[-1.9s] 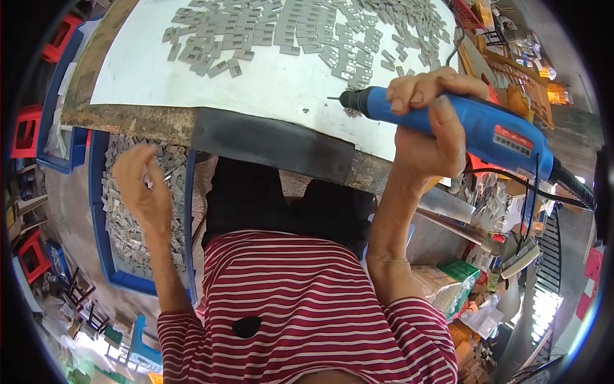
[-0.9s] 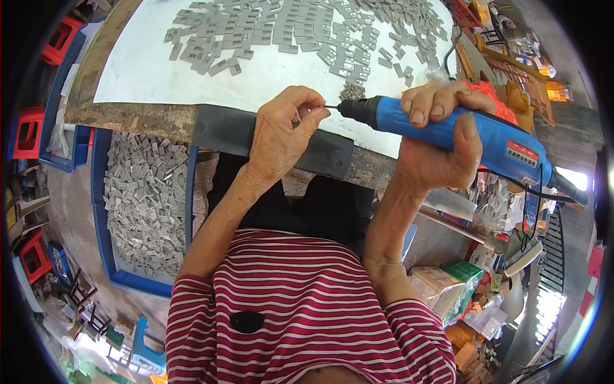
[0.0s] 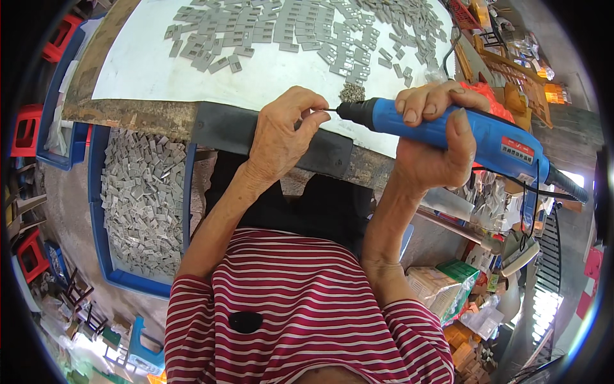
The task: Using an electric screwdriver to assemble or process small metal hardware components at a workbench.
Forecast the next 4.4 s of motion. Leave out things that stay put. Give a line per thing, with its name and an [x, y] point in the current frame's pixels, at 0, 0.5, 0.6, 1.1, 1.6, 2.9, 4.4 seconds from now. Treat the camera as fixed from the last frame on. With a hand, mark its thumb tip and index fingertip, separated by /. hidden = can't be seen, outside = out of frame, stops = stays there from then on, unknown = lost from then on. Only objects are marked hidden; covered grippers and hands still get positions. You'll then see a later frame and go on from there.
blue electric screwdriver: [457, 130] [458, 129] [460, 129] [458, 130] [454, 133] [455, 120] [471, 133]
small gray metal plate: [235, 63] [235, 63] [235, 63] [234, 62] [254, 71] [287, 84] [287, 84]
left hand: [324, 117]/[323, 109] [320, 120]/[323, 98] [310, 117]/[313, 95] [235, 73]/[231, 52] [255, 82]/[257, 65] [332, 146]/[346, 131] unknown
right hand: [460, 127]/[465, 91] [461, 118]/[471, 87] [463, 122]/[472, 89] [455, 121]/[466, 89] [445, 116]/[461, 89] [443, 105]/[448, 78] [450, 115]/[464, 92]

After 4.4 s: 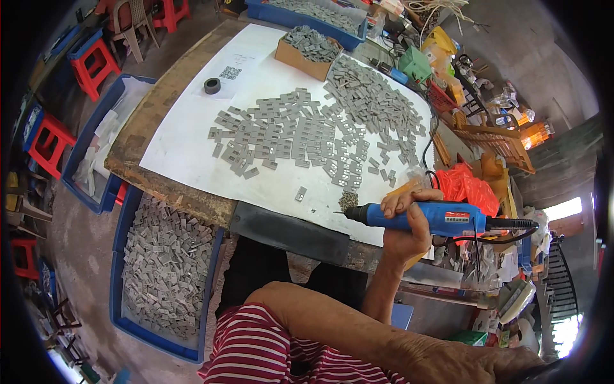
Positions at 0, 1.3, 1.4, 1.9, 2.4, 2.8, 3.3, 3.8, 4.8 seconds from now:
blue electric screwdriver: [429, 218] [426, 212] [424, 213] [417, 210] [416, 204] [415, 209] [415, 211] [409, 203] [367, 158]
right hand: [412, 210]/[422, 190] [410, 204]/[417, 187] [409, 205]/[415, 186] [404, 202]/[411, 184] [405, 196]/[410, 177] [405, 199]/[416, 181] [406, 200]/[415, 182] [401, 194]/[404, 174] [331, 149]/[344, 141]

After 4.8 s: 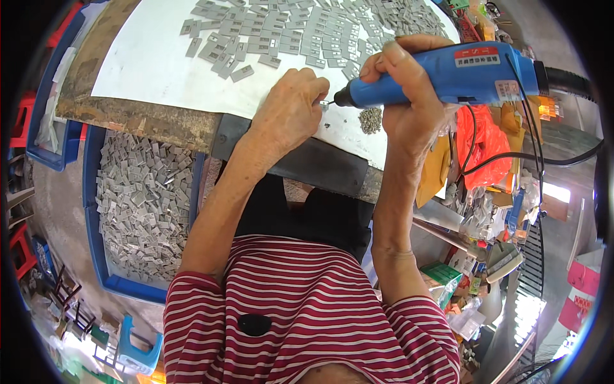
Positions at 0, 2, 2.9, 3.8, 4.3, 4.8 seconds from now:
blue electric screwdriver: [438, 78] [447, 82] [447, 84] [447, 86] [450, 89] [452, 92]
right hand: [387, 49]/[403, 42] [397, 47]/[414, 42] [405, 50]/[419, 43] [409, 54]/[422, 46] [413, 54]/[425, 47] [421, 57]/[430, 49]

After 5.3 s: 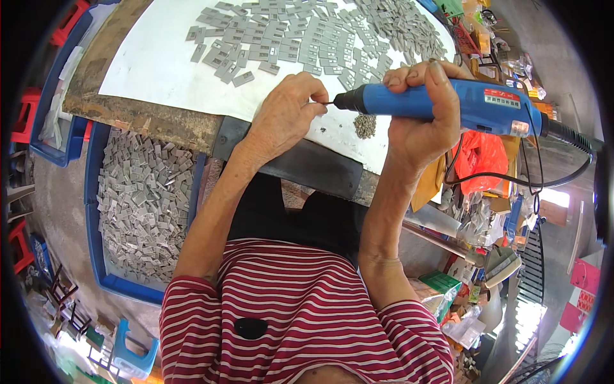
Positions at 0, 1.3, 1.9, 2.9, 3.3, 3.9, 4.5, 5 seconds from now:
blue electric screwdriver: [449, 103] [435, 85] [423, 79] [415, 76] [412, 76] [404, 74] [422, 109] [434, 129]
right hand: [436, 68]/[438, 62] [396, 56]/[408, 51] [379, 52]/[392, 47] [359, 54]/[376, 47] [358, 61]/[373, 46] [345, 72]/[354, 56] [361, 98]/[380, 72] [378, 110]/[399, 85]

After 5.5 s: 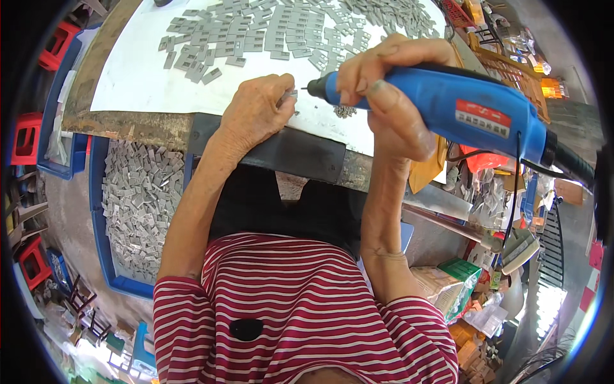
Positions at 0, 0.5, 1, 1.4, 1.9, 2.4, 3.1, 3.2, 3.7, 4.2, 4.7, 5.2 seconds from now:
blue electric screwdriver: [436, 104] [426, 105] [417, 92] [439, 116] [454, 133] [453, 133] [445, 131] [447, 131] [447, 128] [445, 128] [440, 127] [436, 108]
small gray metal plate: [289, 95] [237, 125] [136, 213] hidden hidden hidden hidden hidden hidden hidden hidden hidden
small gray metal plate: [211, 76] [211, 76] [211, 76] [211, 76] [211, 76] [211, 76] [211, 76] [211, 76] [211, 76] [211, 76] [216, 77] [288, 89]
left hand: [291, 99]/[286, 94] [230, 132]/[227, 126] [138, 215]/[137, 212] [225, 144]/[223, 128] [316, 113]/[304, 103] [316, 112]/[306, 106] [313, 115]/[308, 108] [314, 115]/[308, 108] [313, 114]/[308, 107] [246, 99]/[245, 86] [218, 83]/[216, 71] [283, 95]/[285, 88]
right hand: [366, 87]/[395, 57] [381, 86]/[395, 65] [372, 78]/[384, 58] [412, 87]/[431, 65] [446, 128]/[454, 85] [443, 126]/[449, 84] [421, 103]/[442, 78] [424, 104]/[443, 79] [432, 109]/[438, 76] [434, 108]/[449, 82] [421, 106]/[440, 81] [410, 80]/[424, 63]

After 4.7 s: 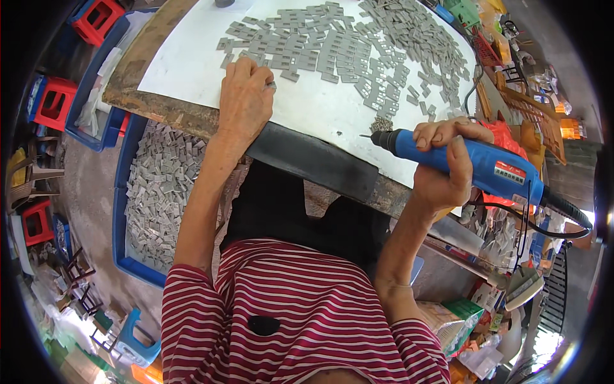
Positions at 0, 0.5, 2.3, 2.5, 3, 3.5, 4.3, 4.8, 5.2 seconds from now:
blue electric screwdriver: [465, 159] [464, 142] [416, 73] [413, 70] [402, 64] [410, 84] [465, 157] [457, 139] [462, 139]
small gray metal plate: [269, 85] [334, 110] [336, 112] [337, 113] [335, 111] [335, 112] [318, 112] hidden hidden
left hand: [269, 92]/[269, 80] [328, 114]/[330, 108] [334, 114]/[333, 106] [332, 113]/[332, 107] [330, 113]/[327, 109] [334, 112]/[330, 109] [319, 116]/[322, 105] [174, 187]/[176, 181] [176, 172]/[179, 164]
right hand: [451, 140]/[469, 120] [446, 117]/[458, 103] [370, 57]/[380, 48] [366, 55]/[376, 47] [344, 71]/[352, 63] [350, 88]/[367, 64] [439, 141]/[451, 120] [426, 116]/[440, 102] [434, 117]/[445, 98]

